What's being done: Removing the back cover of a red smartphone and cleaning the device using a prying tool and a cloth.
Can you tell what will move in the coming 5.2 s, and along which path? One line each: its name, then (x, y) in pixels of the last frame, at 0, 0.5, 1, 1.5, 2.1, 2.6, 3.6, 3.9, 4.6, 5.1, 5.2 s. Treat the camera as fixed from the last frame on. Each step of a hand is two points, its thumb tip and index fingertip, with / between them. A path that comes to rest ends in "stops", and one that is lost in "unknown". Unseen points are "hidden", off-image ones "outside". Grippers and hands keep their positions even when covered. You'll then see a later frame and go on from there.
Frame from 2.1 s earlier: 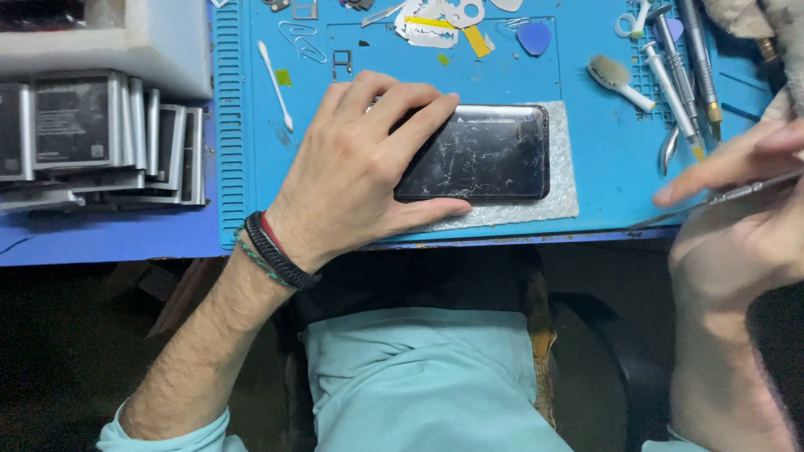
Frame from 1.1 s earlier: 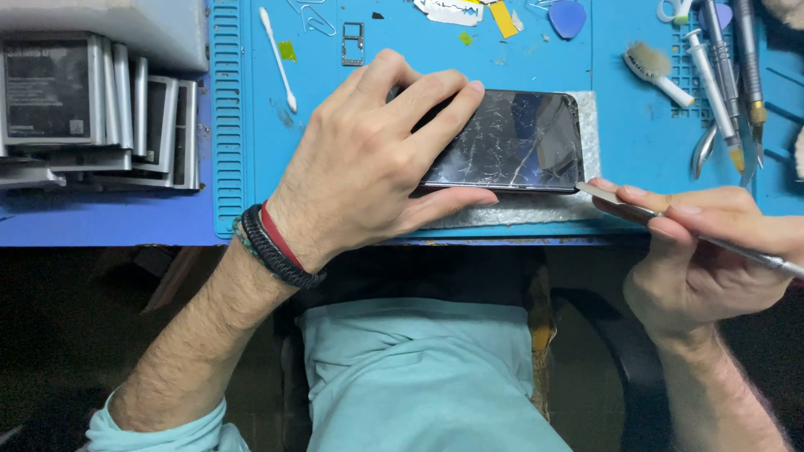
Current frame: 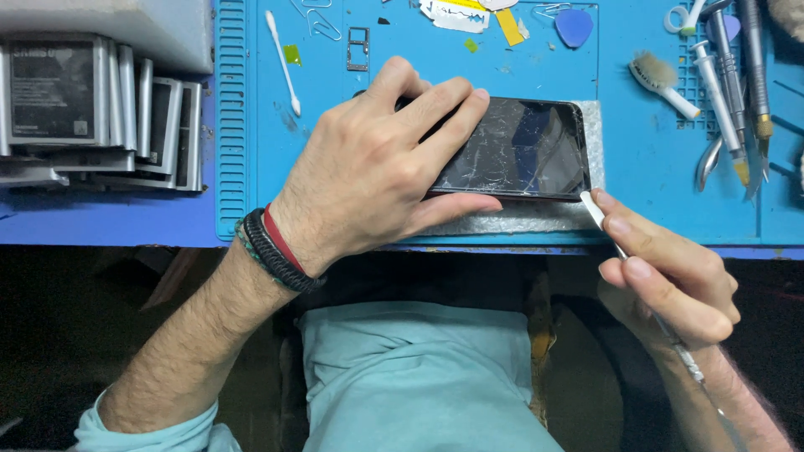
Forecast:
smartphone with cracked screen: (477, 147) (477, 146) (476, 148) (474, 149) (470, 151) (471, 153) (473, 156) (477, 155) (473, 160) (465, 167) (464, 167)
metal prying tool: (662, 323) (654, 326) (635, 328) (632, 329) (660, 328) (651, 327) (723, 266) (703, 287) (709, 291) (696, 312) (689, 331)
left hand: (506, 205)/(480, 91) (506, 206)/(479, 93) (503, 207)/(480, 94) (503, 205)/(479, 95) (503, 208)/(478, 98) (502, 210)/(476, 100) (493, 211)/(489, 99) (498, 209)/(492, 101) (509, 231)/(520, 107) (498, 252)/(530, 130) (501, 250)/(524, 133)
right hand: (614, 274)/(646, 273) (602, 273)/(628, 269) (593, 267)/(607, 264) (590, 262)/(604, 263) (598, 260)/(623, 264) (592, 253)/(610, 261) (661, 228)/(675, 228) (632, 234)/(640, 246) (626, 248)/(639, 252) (615, 268)/(631, 277) (610, 287)/(627, 293)

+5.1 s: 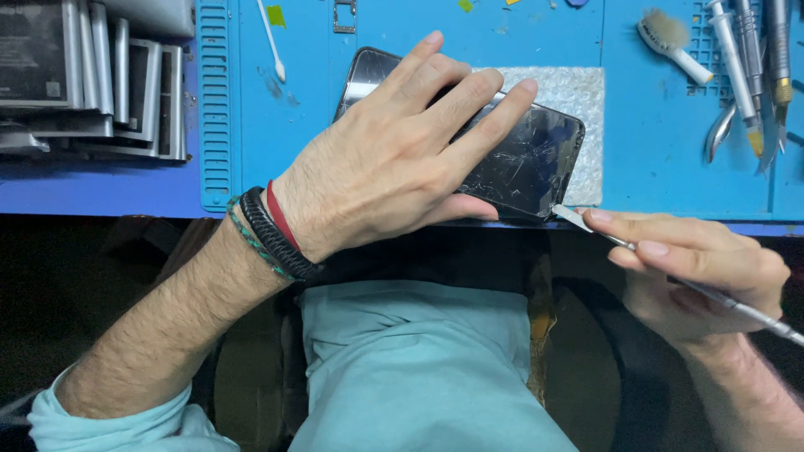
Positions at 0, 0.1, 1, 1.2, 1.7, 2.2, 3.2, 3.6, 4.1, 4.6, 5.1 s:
metal prying tool: (697, 286) (688, 306) (655, 321) (671, 312) (676, 298) (675, 308) (637, 300) (635, 298) (682, 296) (686, 285) (624, 310)
left hand: (492, 225)/(525, 90) (495, 222)/(519, 94) (497, 214)/(513, 93) (502, 217)/(515, 92) (508, 222)/(514, 86) (512, 227)/(516, 88) (513, 216)/(517, 86) (511, 216)/(514, 86) (506, 217)/(509, 87) stops
right hand: (614, 241)/(630, 250) (608, 260)/(625, 267) (585, 265)/(621, 266) (593, 266)/(626, 261) (615, 284)/(622, 252) (630, 289)/(592, 243) (584, 270)/(607, 257) (579, 262)/(606, 257) (620, 282)/(625, 244) (615, 263)/(621, 250) (575, 263)/(594, 264)

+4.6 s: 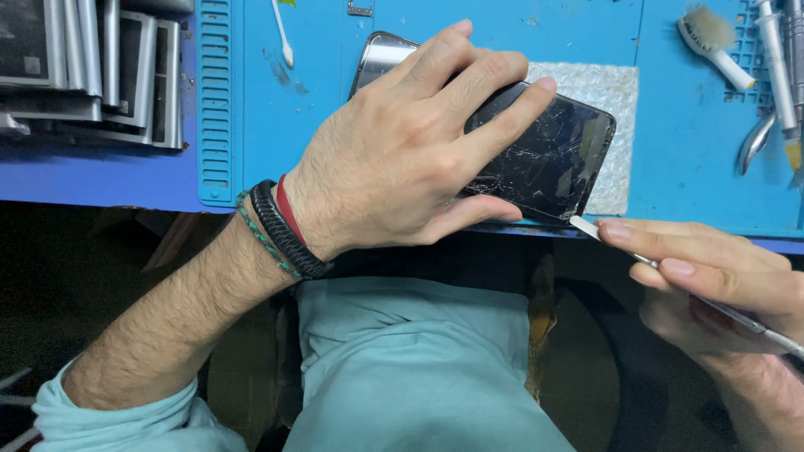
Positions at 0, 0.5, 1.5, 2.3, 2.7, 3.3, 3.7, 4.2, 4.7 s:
metal prying tool: (716, 305) (647, 328) (611, 308) (632, 313) (638, 311) (630, 304) (628, 300) (636, 293) (640, 286)
right hand: (637, 276)/(648, 265) (594, 274)/(619, 279) (580, 254)/(592, 266) (590, 262)/(619, 273) (596, 262)/(621, 268) (590, 245)/(612, 255) (595, 243)/(609, 255) (601, 229)/(617, 241) (608, 217)/(618, 232)

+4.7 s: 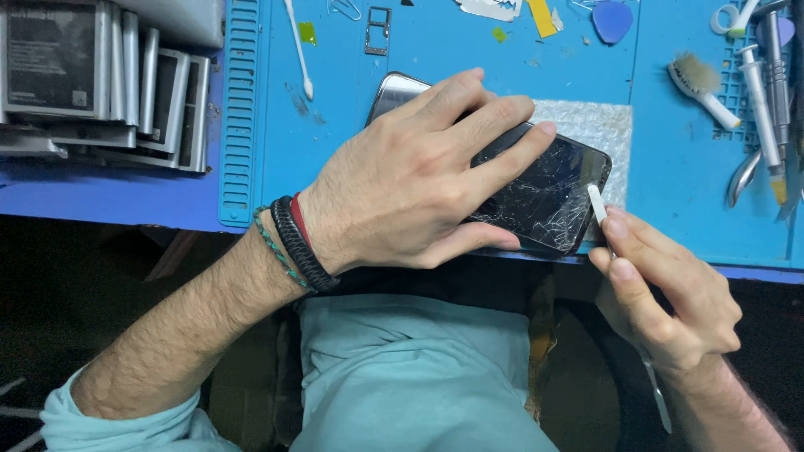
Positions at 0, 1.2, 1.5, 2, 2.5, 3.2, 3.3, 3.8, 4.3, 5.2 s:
metal prying tool: (633, 310) (628, 311) (620, 319) (602, 332) (602, 312) (585, 295) (581, 298) (580, 279) (579, 279) (626, 300)
left hand: (518, 249)/(542, 130) (521, 263)/(543, 138) (528, 263)/(539, 138) (524, 261)/(538, 132) (528, 252)/(538, 119) (526, 238)/(531, 109) (526, 241)/(533, 110) (535, 247)/(540, 114) (542, 249)/(538, 118) (545, 260)/(525, 136)
right hand: (602, 243)/(612, 258) (595, 253)/(612, 266) (585, 266)/(598, 274) (567, 283)/(583, 288) (573, 302)/(590, 296) (548, 280)/(561, 284) (548, 282)/(562, 285) (559, 278)/(567, 255) (572, 277)/(565, 247) (588, 259)/(609, 280)

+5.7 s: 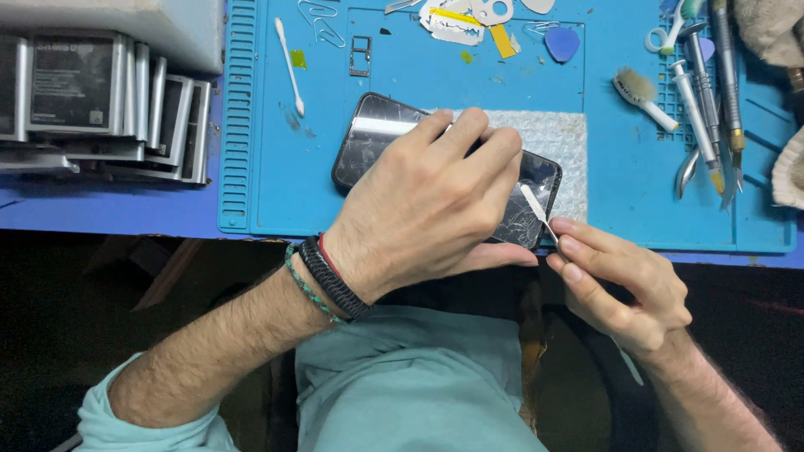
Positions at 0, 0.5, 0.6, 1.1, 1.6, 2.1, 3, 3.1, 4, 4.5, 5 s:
metal prying tool: (582, 284) (576, 284) (575, 284) (595, 274) (593, 274) (609, 271) (592, 267) (593, 265) (587, 254) (560, 273) (530, 337)
left hand: (536, 270)/(486, 166) (556, 262)/(512, 148) (554, 260)/(512, 144) (562, 249)/(498, 146) (565, 240)/(499, 150) (569, 242)/(489, 148) (567, 239)/(496, 149) (564, 244)/(500, 149) (553, 246)/(487, 197) (544, 230)/(478, 201) (555, 225)/(484, 181)
right hand: (555, 258)/(566, 264) (558, 256)/(568, 281) (558, 259)/(572, 282) (573, 249)/(575, 257) (573, 247)/(578, 251) (583, 235)/(597, 255) (563, 235)/(567, 242) (562, 240)/(569, 244) (550, 239)/(560, 241) (539, 253)/(540, 258) (509, 322)/(511, 317)

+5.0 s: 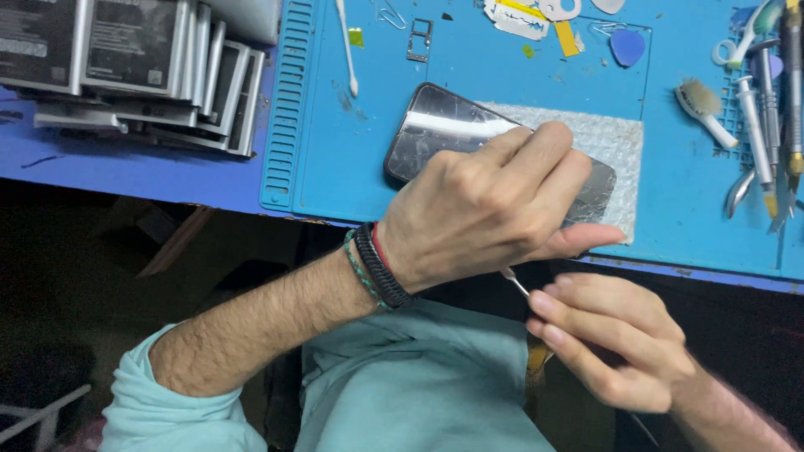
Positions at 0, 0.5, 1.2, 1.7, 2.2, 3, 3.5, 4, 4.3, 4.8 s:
smartphone with cracked screen: (500, 166) (499, 160) (515, 158) (520, 158) (527, 168) stops
metal prying tool: (568, 342) (566, 302) (598, 277) (595, 286) (580, 287) (593, 274) (615, 276) (612, 271) (631, 265) (608, 272)
left hand: (624, 231)/(547, 179) (632, 242)/(545, 168) (519, 219)/(519, 89) (519, 219)/(508, 105) (524, 226)/(517, 115) (567, 230)/(589, 107) (591, 228)/(590, 134) (593, 230)/(574, 144) (588, 230)/(567, 149) (590, 218)/(569, 143)
right hand: (544, 324)/(552, 320) (558, 279)/(558, 279) (576, 247)/(582, 267) (562, 255)/(582, 272) (557, 248)/(570, 269) (593, 282)/(593, 266) (607, 264)/(615, 266) (602, 267)/(606, 268) (618, 256)/(627, 264) (600, 274)/(603, 283)

